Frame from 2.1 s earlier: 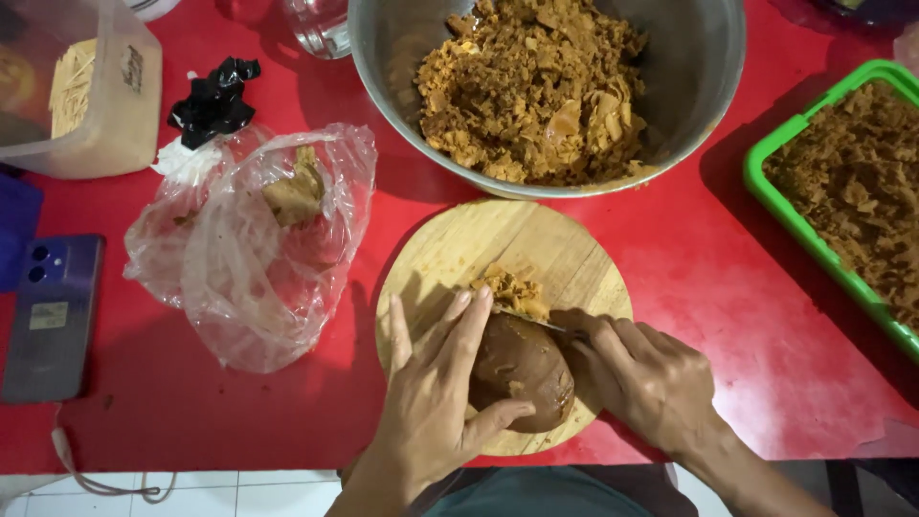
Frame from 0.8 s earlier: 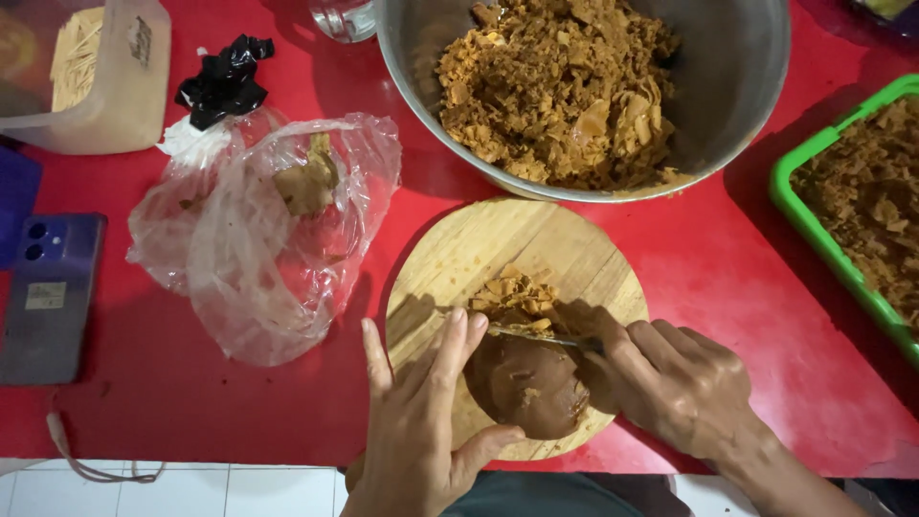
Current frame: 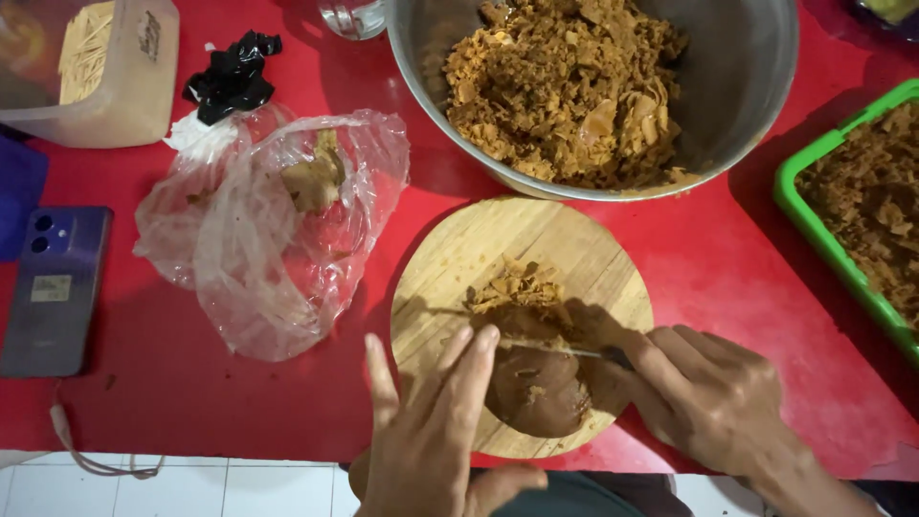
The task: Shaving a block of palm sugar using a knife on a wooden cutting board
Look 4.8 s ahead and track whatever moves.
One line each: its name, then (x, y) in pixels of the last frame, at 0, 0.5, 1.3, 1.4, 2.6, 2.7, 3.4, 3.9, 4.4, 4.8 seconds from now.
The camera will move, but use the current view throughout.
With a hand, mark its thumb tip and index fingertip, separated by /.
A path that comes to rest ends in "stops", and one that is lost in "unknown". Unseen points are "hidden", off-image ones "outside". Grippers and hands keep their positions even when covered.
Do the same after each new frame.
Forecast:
small black-handled knife: (563, 349) (542, 332) (572, 350) (568, 347) (553, 323) (552, 321) (578, 347) (559, 315) stops
left hand: (554, 479)/(485, 349) (534, 427)/(458, 313) (564, 480)/(501, 343) (558, 461)/(496, 333) (543, 416)/(472, 288) (541, 410)/(471, 286) (559, 459)/(506, 310) (542, 376)/(497, 259) (556, 402)/(498, 275) (531, 363)/(497, 260)
right hand: (608, 370)/(604, 328) (591, 338)/(606, 336) (615, 372)/(630, 349) (613, 355)/(612, 330) (588, 340)/(606, 332) (588, 337)/(606, 334) (623, 372)/(625, 351) (594, 334)/(609, 330) (596, 349)/(613, 340) (587, 336)/(600, 330)

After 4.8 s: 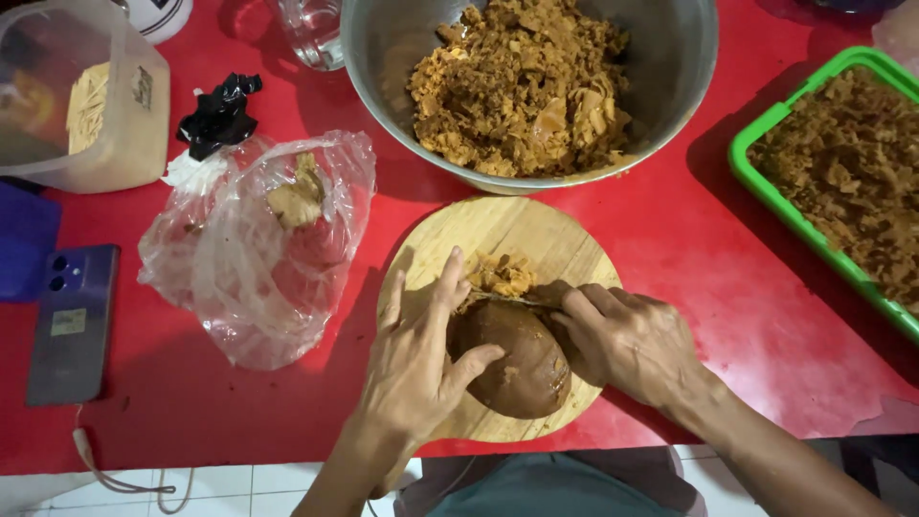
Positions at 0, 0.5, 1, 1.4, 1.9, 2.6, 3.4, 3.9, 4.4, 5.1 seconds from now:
small black-handled knife: (523, 302) (537, 305) (546, 324) (533, 310) (546, 331) (539, 316) (536, 298) (552, 312) (539, 305) (534, 303)
left hand: (498, 342)/(457, 250) (529, 365)/(484, 260) (523, 397)/(480, 279) (520, 367)/(473, 259) (525, 411)/(478, 288) (500, 397)/(463, 273) (520, 336)/(467, 251) (534, 386)/(484, 280) (534, 376)/(485, 267) (522, 368)/(478, 267)
right hand: (554, 315)/(566, 309) (579, 325)/(574, 308) (592, 341)/(588, 326) (582, 324)/(595, 336) (589, 353)/(608, 357) (583, 344)/(575, 312) (578, 315)/(576, 297) (597, 343)/(584, 306) (587, 330)/(572, 306) (583, 337)/(567, 304)

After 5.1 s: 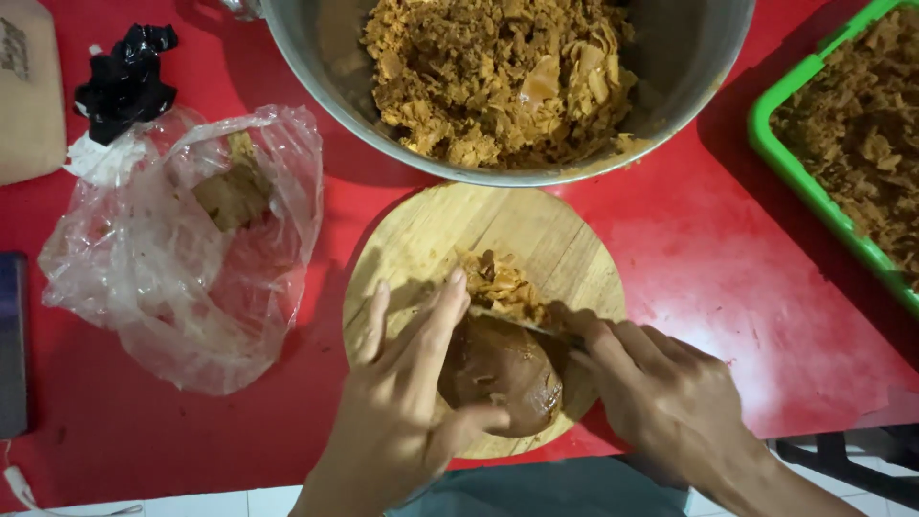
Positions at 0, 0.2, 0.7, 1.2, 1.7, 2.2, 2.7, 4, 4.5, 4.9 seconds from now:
small black-handled knife: (526, 326) (527, 343) (511, 316) (510, 338) (496, 316) (523, 345) (526, 328) (506, 328) (518, 357) (510, 350)
left hand: (513, 410)/(457, 293) (497, 453)/(445, 304) (500, 378)/(436, 267) (479, 445)/(419, 296) (486, 384)/(412, 277) (482, 453)/(447, 307) (495, 402)/(444, 274) (478, 402)/(426, 288) (463, 489)/(411, 327) (479, 441)/(418, 322)
right hand: (582, 360)/(563, 323) (607, 356)/(574, 332) (576, 340)/(568, 334) (564, 365)/(563, 317) (566, 325)/(555, 326) (606, 371)/(597, 368) (584, 354)/(579, 335) (572, 342)/(575, 339) (578, 376)/(569, 333) (592, 350)/(587, 356)

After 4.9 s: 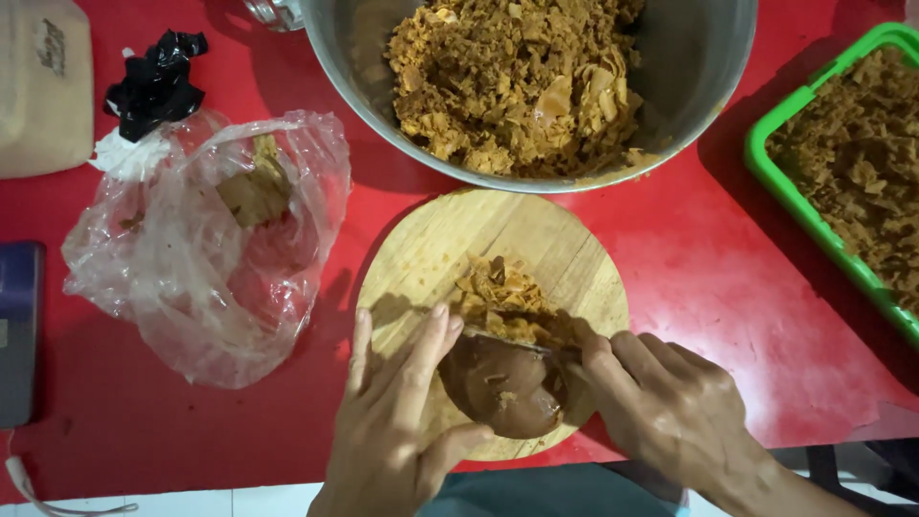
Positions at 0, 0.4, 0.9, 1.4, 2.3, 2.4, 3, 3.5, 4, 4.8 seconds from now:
small black-handled knife: (523, 345) (525, 327) (514, 342) (501, 316) (516, 321) (517, 319) (518, 343) (502, 320) (530, 343) (516, 323)
left hand: (494, 428)/(438, 313) (506, 426)/(449, 307) (506, 436)/(432, 326) (493, 387)/(428, 292) (513, 410)/(449, 302) (506, 412)/(444, 306) (488, 440)/(421, 330) (491, 393)/(414, 289) (490, 462)/(439, 327) (513, 409)/(453, 300)
right hand: (599, 348)/(594, 353) (577, 347)/(569, 313) (600, 352)/(570, 328) (545, 327)/(545, 304) (574, 338)/(568, 321) (586, 328)/(563, 309) (567, 356)/(568, 322) (552, 326)/(566, 327) (580, 369)/(595, 351) (563, 338)/(572, 335)

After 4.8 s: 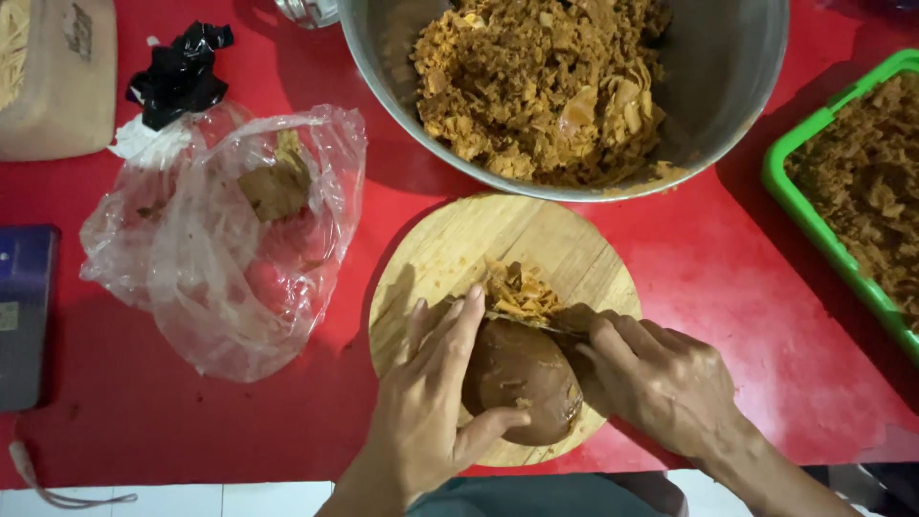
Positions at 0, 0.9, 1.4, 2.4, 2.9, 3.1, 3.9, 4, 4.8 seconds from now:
small black-handled knife: (537, 326) (534, 340) (536, 321) (542, 326) (572, 349) (568, 355) (567, 352) (555, 349) (538, 325)
left hand: (532, 411)/(477, 300) (521, 445)/(433, 324) (529, 419)/(463, 298) (540, 410)/(475, 281) (542, 451)/(494, 300) (536, 429)/(501, 292) (525, 467)/(479, 310) (519, 442)/(468, 309) (522, 405)/(463, 294)
right hand: (582, 343)/(592, 340) (608, 350)/(586, 325) (579, 347)/(570, 309) (582, 345)/(594, 337) (620, 377)/(635, 373) (608, 375)/(617, 363) (608, 380)/(602, 336) (610, 365)/(596, 333) (587, 345)/(585, 317)

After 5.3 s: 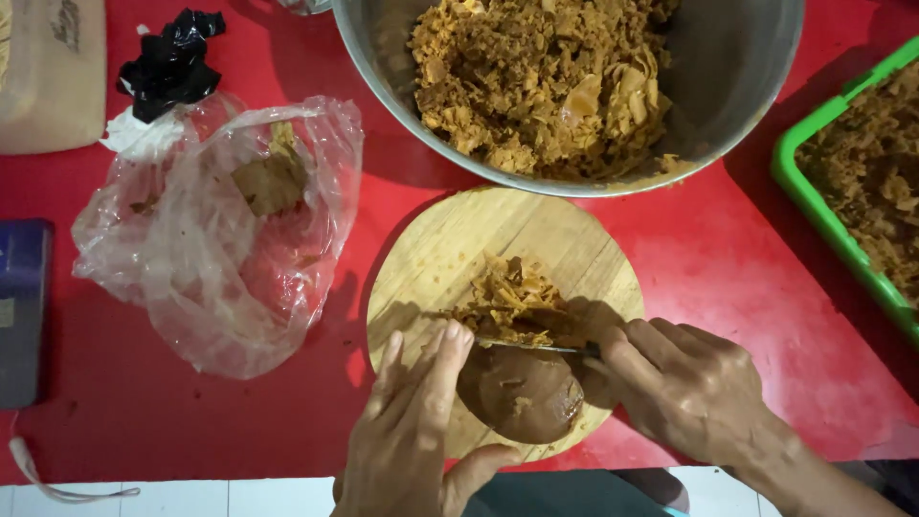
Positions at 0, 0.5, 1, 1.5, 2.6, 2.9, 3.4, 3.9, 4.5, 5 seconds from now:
small black-handled knife: (537, 346) (521, 326) (546, 349) (529, 330) (548, 364) (530, 327) (554, 362) (536, 331) (564, 368) (549, 329)
left hand: (525, 455)/(452, 340) (508, 407)/(428, 292) (511, 472)/(449, 339) (522, 431)/(435, 317) (518, 468)/(442, 341) (513, 409)/(448, 296) (526, 468)/(459, 334) (525, 414)/(457, 292) (534, 474)/(478, 333) (531, 393)/(483, 264)
right hand: (588, 361)/(608, 346) (581, 322)/(593, 328) (598, 369)/(589, 315) (574, 344)/(592, 326) (596, 378)/(630, 377) (573, 348)/(569, 315) (611, 379)/(597, 338) (581, 347)/(574, 317) (616, 390)/(610, 356) (589, 350)/(585, 324)

